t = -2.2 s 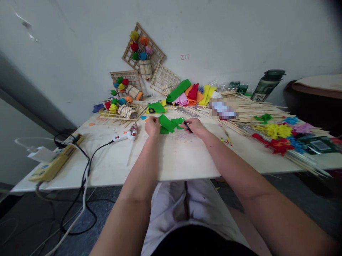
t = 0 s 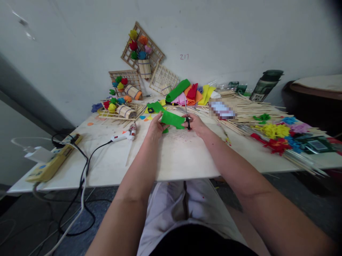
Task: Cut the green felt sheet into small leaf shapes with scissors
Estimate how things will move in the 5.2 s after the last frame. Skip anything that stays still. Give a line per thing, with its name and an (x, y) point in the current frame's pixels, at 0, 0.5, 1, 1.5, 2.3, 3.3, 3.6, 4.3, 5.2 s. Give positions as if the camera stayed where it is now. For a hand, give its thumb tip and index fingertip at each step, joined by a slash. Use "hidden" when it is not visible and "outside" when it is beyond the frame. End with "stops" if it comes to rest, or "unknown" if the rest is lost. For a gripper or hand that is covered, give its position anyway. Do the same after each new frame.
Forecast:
black-handled scissors: (188, 120) (188, 120) (188, 120) (187, 121) (183, 125) stops
green felt sheet: (173, 119) (174, 122) (174, 122) (169, 115) (160, 112) (168, 116) (167, 115) (167, 116) (170, 116)
left hand: (163, 111)/(164, 114) (176, 124)/(171, 124) (176, 125)/(172, 126) (170, 117)/(169, 119) (162, 114)/(161, 113) (169, 118)/(168, 115) stops
right hand: (182, 125)/(182, 118) (183, 125)/(182, 117) (182, 123)/(183, 115) (179, 120)/(180, 116) (177, 127)/(181, 130) (177, 127)/(180, 130) (178, 127)/(182, 129) (179, 128)/(180, 129) (178, 125)/(179, 128)

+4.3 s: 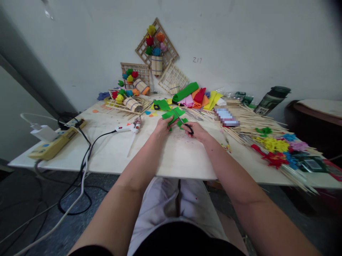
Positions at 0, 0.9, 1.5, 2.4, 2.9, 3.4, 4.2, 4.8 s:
green felt sheet: (174, 114) (176, 115) (176, 116) (176, 117) (177, 118) (174, 118) (166, 111) (172, 114)
left hand: (175, 116)/(173, 113) (176, 117)/(175, 115) (177, 118)/(176, 115) (174, 117)/(173, 116) (175, 118)/(175, 117) (173, 118)/(172, 118) (168, 112)/(167, 111) (172, 116)/(170, 113)
right hand: (183, 128)/(184, 129) (183, 125)/(183, 128) (182, 124)/(183, 127) (182, 122)/(185, 126) (183, 121)/(187, 127) (181, 124)/(187, 128) stops

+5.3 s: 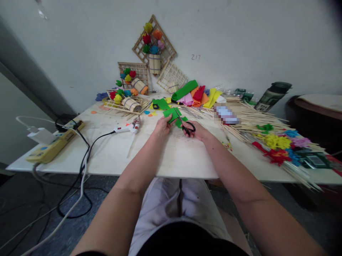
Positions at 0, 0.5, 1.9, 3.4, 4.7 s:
green felt sheet: (172, 114) (172, 113) (170, 113) (173, 115) (180, 117)

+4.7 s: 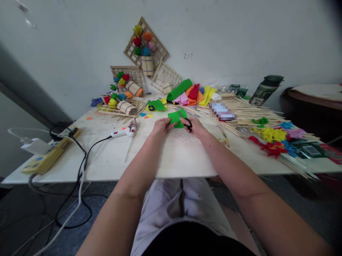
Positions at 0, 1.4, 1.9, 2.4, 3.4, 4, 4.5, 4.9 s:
green felt sheet: (176, 117) (166, 112) (164, 110) (168, 113) (170, 113) (170, 113) (171, 114) (175, 115)
left hand: (171, 120)/(170, 119) (165, 114)/(163, 115) (164, 112)/(161, 113) (166, 115)/(165, 115) (167, 116)/(167, 116) (167, 116)/(165, 116) (168, 117)/(166, 118) (172, 119)/(170, 118)
right hand: (179, 118)/(183, 123) (177, 121)/(181, 127) (177, 122)/(181, 127) (176, 122)/(179, 128) (177, 123)/(179, 127) (177, 125)/(182, 127) (177, 125)/(181, 127) (175, 121)/(179, 126)

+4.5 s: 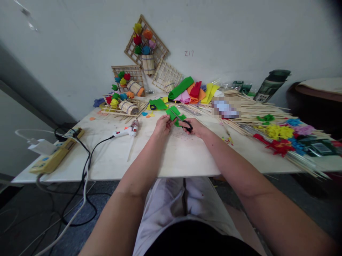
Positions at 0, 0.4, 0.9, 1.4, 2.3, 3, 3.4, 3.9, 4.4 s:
green felt sheet: (173, 112) (177, 114) (174, 114) (178, 115) (182, 113) (177, 120) stops
left hand: (170, 116)/(167, 116) (173, 117)/(171, 117) (171, 116)/(169, 116) (175, 117)/(173, 117) (174, 118)/(177, 116) (163, 111)/(166, 111) (164, 110)/(163, 112) (173, 119)/(172, 118) (166, 122)/(167, 116)

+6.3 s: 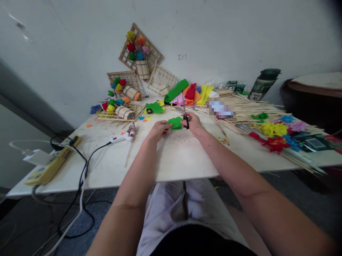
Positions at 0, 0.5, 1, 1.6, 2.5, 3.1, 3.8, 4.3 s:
black-handled scissors: (186, 119) (184, 121) (180, 125) (181, 126) (181, 126) (181, 125) (184, 123) (183, 123)
green felt sheet: (175, 122) (168, 116) (164, 114) (167, 115) (167, 116) (172, 118) (177, 115) (177, 115)
left hand: (176, 124)/(169, 127) (169, 118)/(163, 121) (164, 117)/(159, 120) (166, 119)/(160, 121) (166, 118)/(161, 121) (169, 119)/(165, 121) (163, 126)/(156, 128) (159, 122)/(157, 122)
right hand: (179, 121)/(182, 116) (177, 119)/(180, 122) (174, 126)/(178, 129) (174, 128)/(178, 129) (174, 126)/(180, 128) (175, 124)/(179, 127) (177, 121)/(181, 125) (176, 122)/(181, 125)

